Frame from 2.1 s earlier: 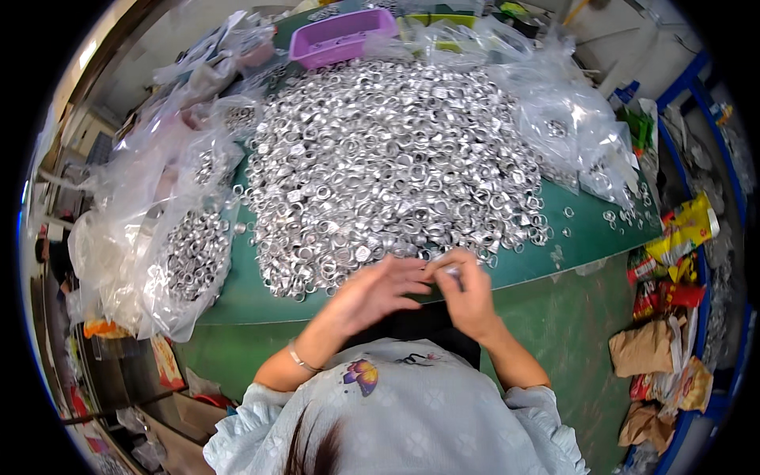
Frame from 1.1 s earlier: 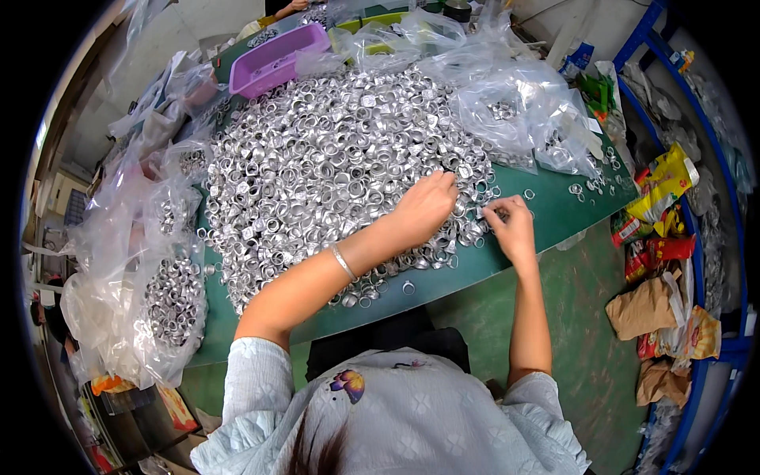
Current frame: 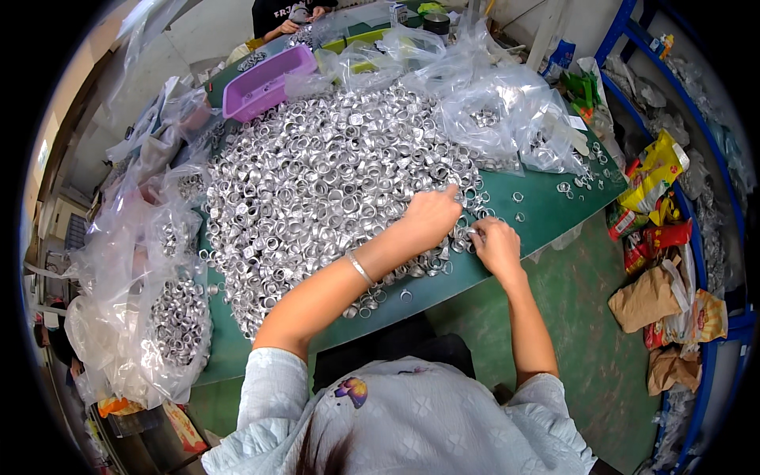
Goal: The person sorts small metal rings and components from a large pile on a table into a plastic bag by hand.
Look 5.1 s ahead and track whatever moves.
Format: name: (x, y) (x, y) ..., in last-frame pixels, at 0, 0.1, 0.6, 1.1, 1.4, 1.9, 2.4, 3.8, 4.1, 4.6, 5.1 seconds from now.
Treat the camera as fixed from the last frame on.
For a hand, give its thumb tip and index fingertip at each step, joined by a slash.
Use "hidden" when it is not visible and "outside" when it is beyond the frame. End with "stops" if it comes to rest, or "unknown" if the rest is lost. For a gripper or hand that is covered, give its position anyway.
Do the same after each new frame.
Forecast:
handful of silver metal rings: hidden hidden (421, 228) (420, 260) (445, 259) hidden hidden (398, 296) stops
left hand: (445, 214)/(450, 213) (447, 213)/(452, 209) (417, 207)/(440, 210) (439, 258)/(443, 253) (450, 241)/(459, 249) (432, 216)/(452, 218) (416, 235)/(427, 226) (395, 265)/(409, 277) (404, 269)/(414, 280) (403, 272)/(426, 267) (394, 267)/(416, 262)
right hand: (474, 233)/(474, 228) (481, 223)/(481, 219) (488, 203)/(487, 205) (459, 194)/(466, 194) (477, 184)/(478, 181) (406, 257)/(407, 234) (382, 281)/(383, 251) (459, 195)/(459, 177) (431, 202)/(428, 190) (458, 202)/(461, 206) (422, 248)/(423, 225)

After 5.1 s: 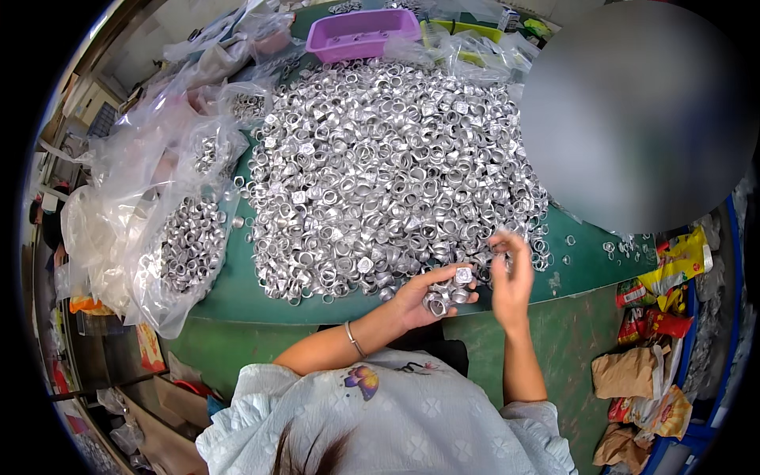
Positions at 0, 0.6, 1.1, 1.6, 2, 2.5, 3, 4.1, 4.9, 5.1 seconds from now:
handful of silver metal rings: (445, 296) (447, 290) (420, 294) (184, 242) hidden hidden hidden hidden hidden hidden
left hand: (449, 265)/(470, 268) (445, 268)/(466, 263) (407, 272)/(431, 255) (165, 234)/(170, 229) (150, 230)/(144, 233) (255, 210)/(241, 189) (451, 237)/(456, 217) (410, 227)/(412, 212) (384, 235)/(388, 226) (394, 222)/(403, 208)
right hand: (486, 259)/(494, 237) (480, 274)/(483, 267) (443, 294)/(447, 269) (457, 285)/(453, 276) (483, 267)/(484, 264) (468, 237)/(480, 221) (492, 233)/(498, 225) (456, 206)/(454, 192) (477, 207)/(470, 200) (442, 193)/(446, 180)

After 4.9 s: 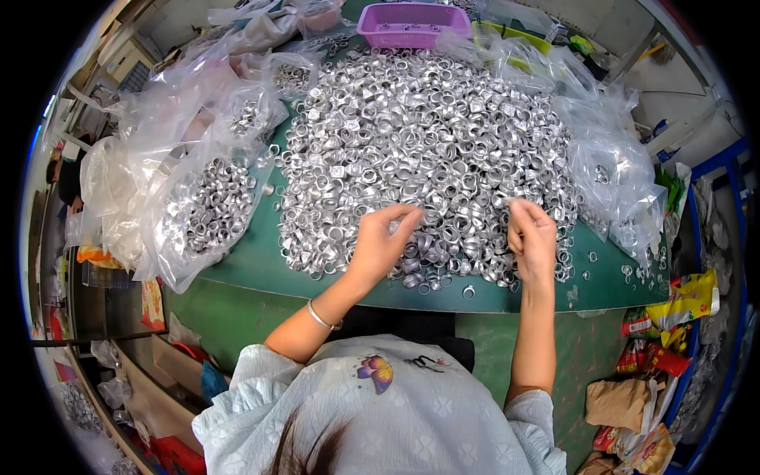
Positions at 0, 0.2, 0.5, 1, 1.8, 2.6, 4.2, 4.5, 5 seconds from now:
handful of silver metal rings: hidden hidden hidden hidden hidden (398, 193) (381, 172) (379, 169) (401, 215)
small bunch of silver metal rings: hidden hidden (497, 187) (500, 182) (515, 177) (474, 170) (483, 207) (481, 207) (471, 215)
left hand: (419, 222)/(423, 213) (429, 210)/(441, 198) (428, 203)/(430, 195) (425, 207)/(428, 187) (419, 205)/(409, 196) (408, 199)/(404, 189) (398, 170)/(395, 166) (393, 169)/(391, 158) (403, 193)/(422, 197)
right hand: (512, 208)/(506, 201) (480, 189)/(486, 177) (491, 185)/(489, 176) (480, 172)/(480, 159) (525, 158)/(508, 158) (473, 177)/(477, 160) (484, 196)/(479, 188) (482, 197)/(473, 189) (471, 199)/(462, 196)

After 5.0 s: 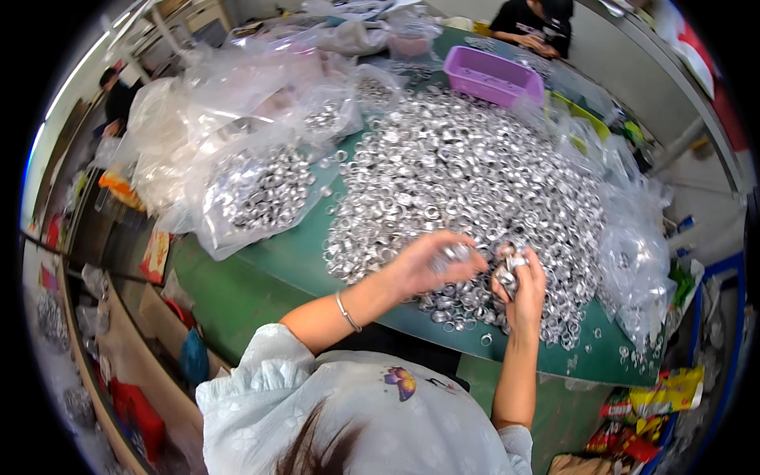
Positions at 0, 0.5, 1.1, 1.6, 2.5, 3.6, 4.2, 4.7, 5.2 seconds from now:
handful of silver metal rings: (451, 255) (435, 280) (224, 178) hidden hidden hidden hidden hidden hidden
small bunch of silver metal rings: (511, 272) (441, 285) hidden hidden hidden hidden hidden hidden hidden
left hand: (459, 236)/(473, 244) (444, 253)/(459, 262) (229, 159)/(223, 160) (314, 178)/(303, 159) (450, 274)/(461, 257) (430, 279)/(449, 271) (451, 306)/(457, 300) unknown
right hand: (514, 258)/(508, 253) (444, 296)/(442, 274) (468, 292)/(468, 288) (506, 270)/(507, 267) (505, 278)/(504, 264) (481, 267)/(493, 252) (476, 262)/(476, 252) (405, 256)/(402, 241) (491, 252)/(484, 240)

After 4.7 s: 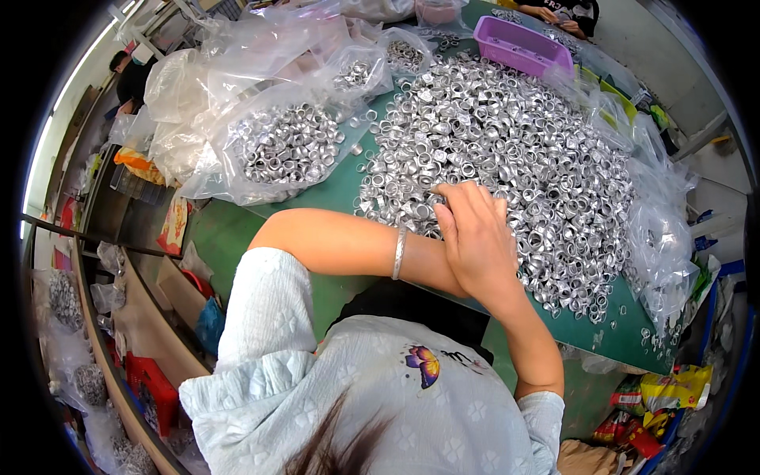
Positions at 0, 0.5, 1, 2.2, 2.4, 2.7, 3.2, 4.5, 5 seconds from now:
right hand: (446, 209)/(442, 194) (535, 207)/(528, 195) (591, 244)/(607, 234) (499, 304)/(532, 234) (499, 293)/(526, 231) (506, 277)/(513, 235) (596, 267)/(631, 244) (570, 169)/(581, 150) (589, 163)/(593, 148)

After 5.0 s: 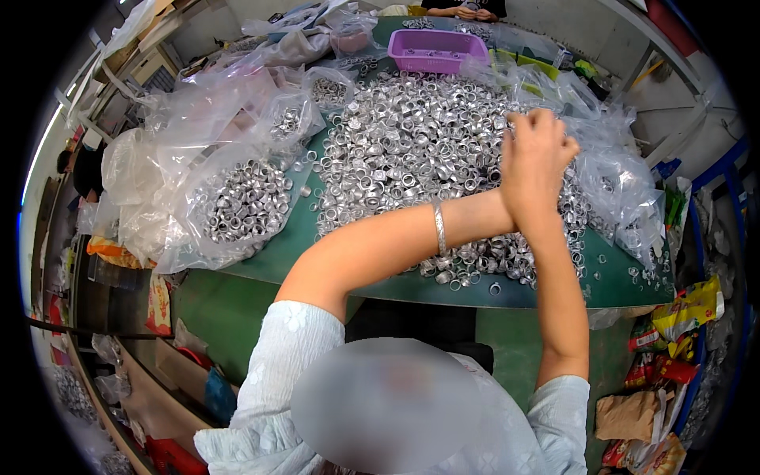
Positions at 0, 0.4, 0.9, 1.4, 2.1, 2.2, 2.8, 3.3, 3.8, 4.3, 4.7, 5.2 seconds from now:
left hand: (537, 185)/(546, 173) (530, 223)/(534, 211) (525, 275)/(529, 267) (526, 306)/(536, 294) (506, 274)/(515, 267) (503, 273)/(512, 266) (498, 288)/(512, 281) (500, 279)/(511, 272) (508, 271)/(517, 265) (502, 245)/(508, 239) (504, 234)/(508, 229) (515, 238)/(518, 233)
right hand: (514, 136)/(513, 121) (581, 171)/(583, 158) (572, 216)/(569, 207) (563, 240)/(556, 233) (528, 226)/(523, 219) (513, 228)/(517, 218) (373, 314)/(370, 247) (428, 296)/(409, 245) (450, 280)/(453, 226) (382, 203)/(388, 185) (424, 195)/(429, 181) (460, 244)/(464, 228)

